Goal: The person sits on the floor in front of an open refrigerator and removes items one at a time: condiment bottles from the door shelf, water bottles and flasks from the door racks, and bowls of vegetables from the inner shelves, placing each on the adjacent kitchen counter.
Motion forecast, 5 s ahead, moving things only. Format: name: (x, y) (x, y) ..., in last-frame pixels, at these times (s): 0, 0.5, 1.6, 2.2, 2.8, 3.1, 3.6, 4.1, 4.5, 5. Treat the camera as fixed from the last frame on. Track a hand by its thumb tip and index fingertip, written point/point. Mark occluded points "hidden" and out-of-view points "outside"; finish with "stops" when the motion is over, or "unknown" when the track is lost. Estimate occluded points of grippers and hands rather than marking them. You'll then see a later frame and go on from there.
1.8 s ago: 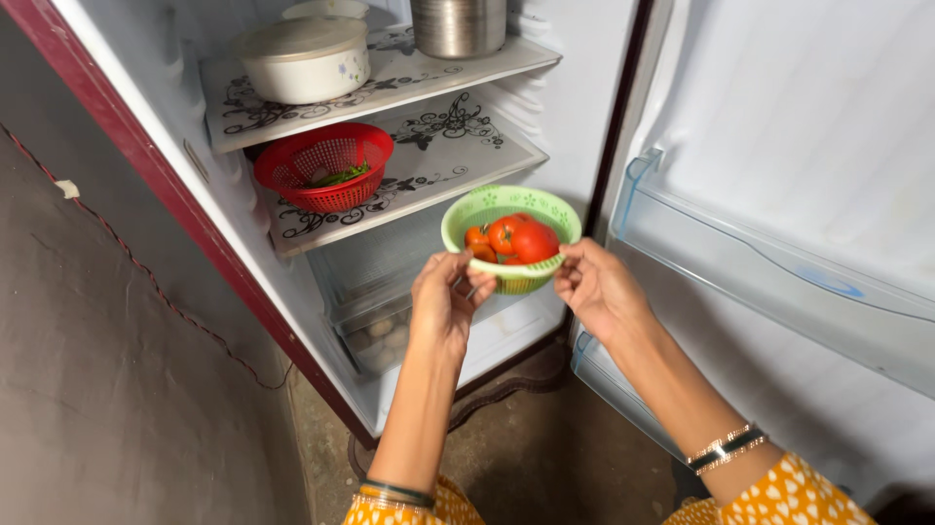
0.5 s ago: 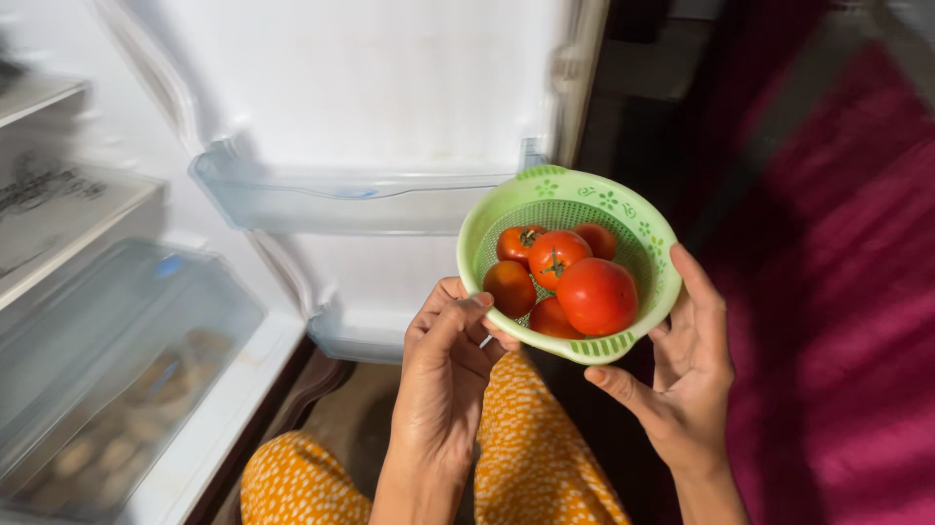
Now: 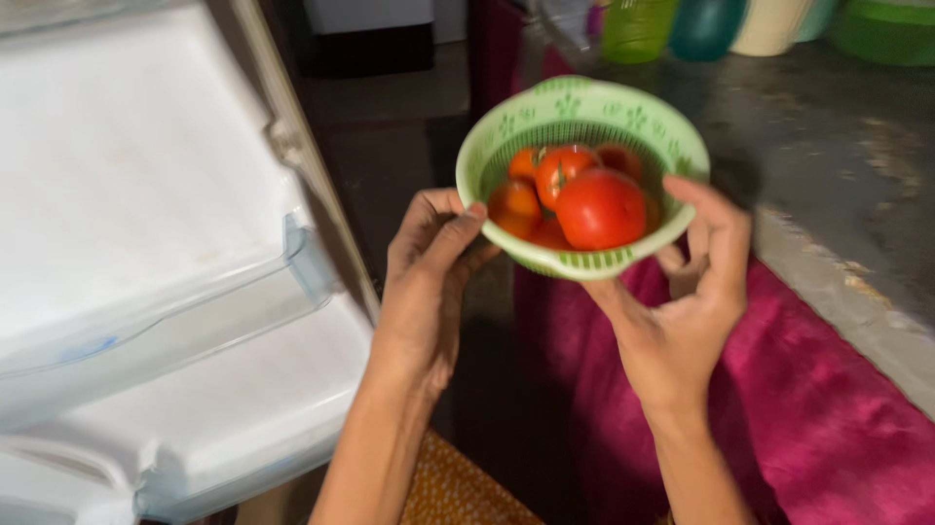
green basket of tomatoes: (583, 179) (771, 105) (728, 43) (727, 36) (732, 50) (732, 50) hidden hidden hidden hidden
left hand: (475, 206)/(479, 211) (671, 120)/(663, 98) (679, 97)/(652, 83) (660, 107)/(658, 93) (509, 91)/(527, 83) (256, 170)/(279, 154) outside outside outside outside
right hand: (571, 256)/(668, 192) (740, 144)/(887, 54) (727, 50)/(740, 44) (711, 80)/(739, 63) (620, 85)/(616, 63) (373, 147)/(365, 124) outside outside outside outside

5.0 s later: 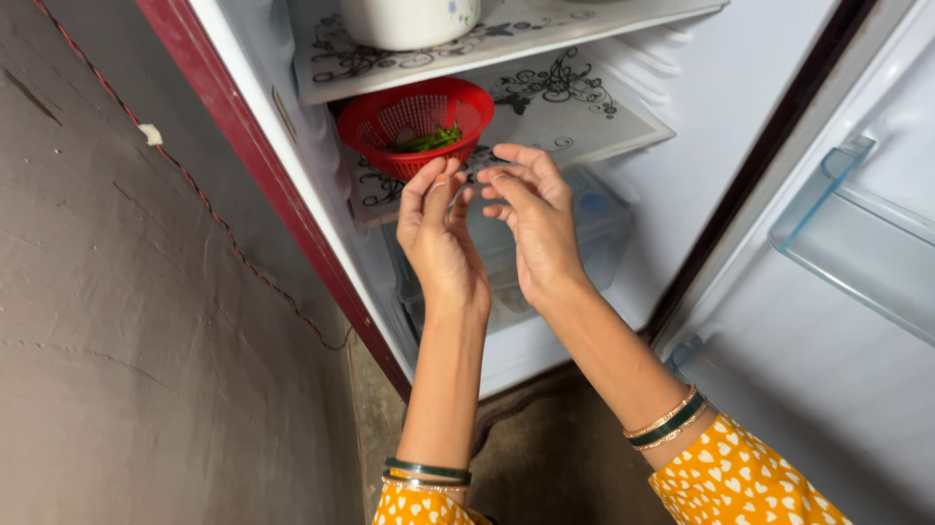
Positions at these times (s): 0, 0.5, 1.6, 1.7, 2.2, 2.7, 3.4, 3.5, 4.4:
red basket of green chilies: (416, 127) (420, 122) (489, 196) (501, 203) (534, 231) (629, 303) (829, 424) (856, 435) outside
left hand: (442, 180)/(441, 162) (393, 184)/(386, 169) (406, 202)/(406, 181) (415, 209)/(416, 187) (447, 273)/(432, 236) (521, 380)/(500, 314) (693, 517)/(655, 416) outside/(672, 429) outside
right hand: (497, 174)/(495, 153) (448, 164)/(455, 124) (523, 273)/(537, 248) (534, 284)/(551, 258) (599, 333)/(632, 276) (739, 477)/(774, 423) outside outside outside

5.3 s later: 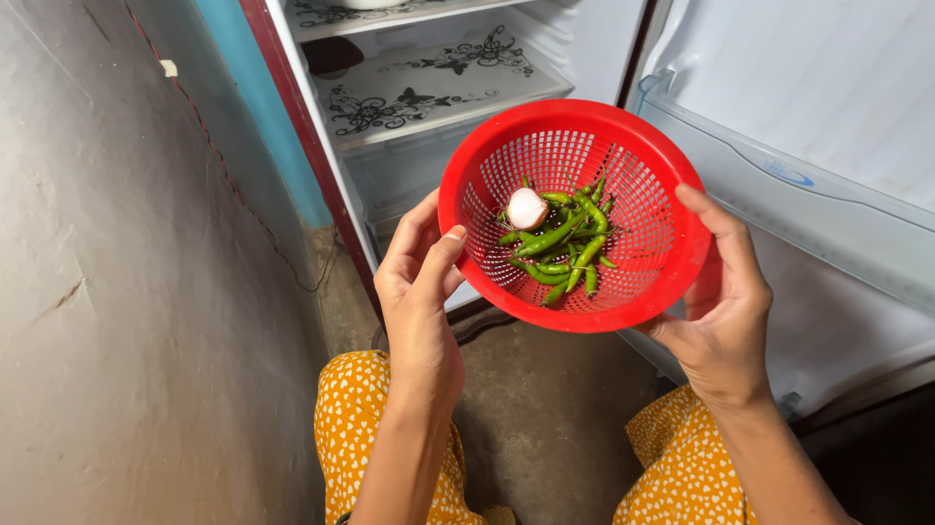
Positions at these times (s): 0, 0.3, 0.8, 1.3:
red basket of green chilies: (574, 214) (550, 213) (561, 198) (660, 202)
left hand: (458, 232)/(451, 191) (438, 229)/(428, 187) (450, 217)/(449, 175) (539, 207)/(543, 165)
right hand: (618, 314)/(680, 193) (597, 309)/(639, 210) (605, 284)/(648, 193) (703, 300)/(764, 208)

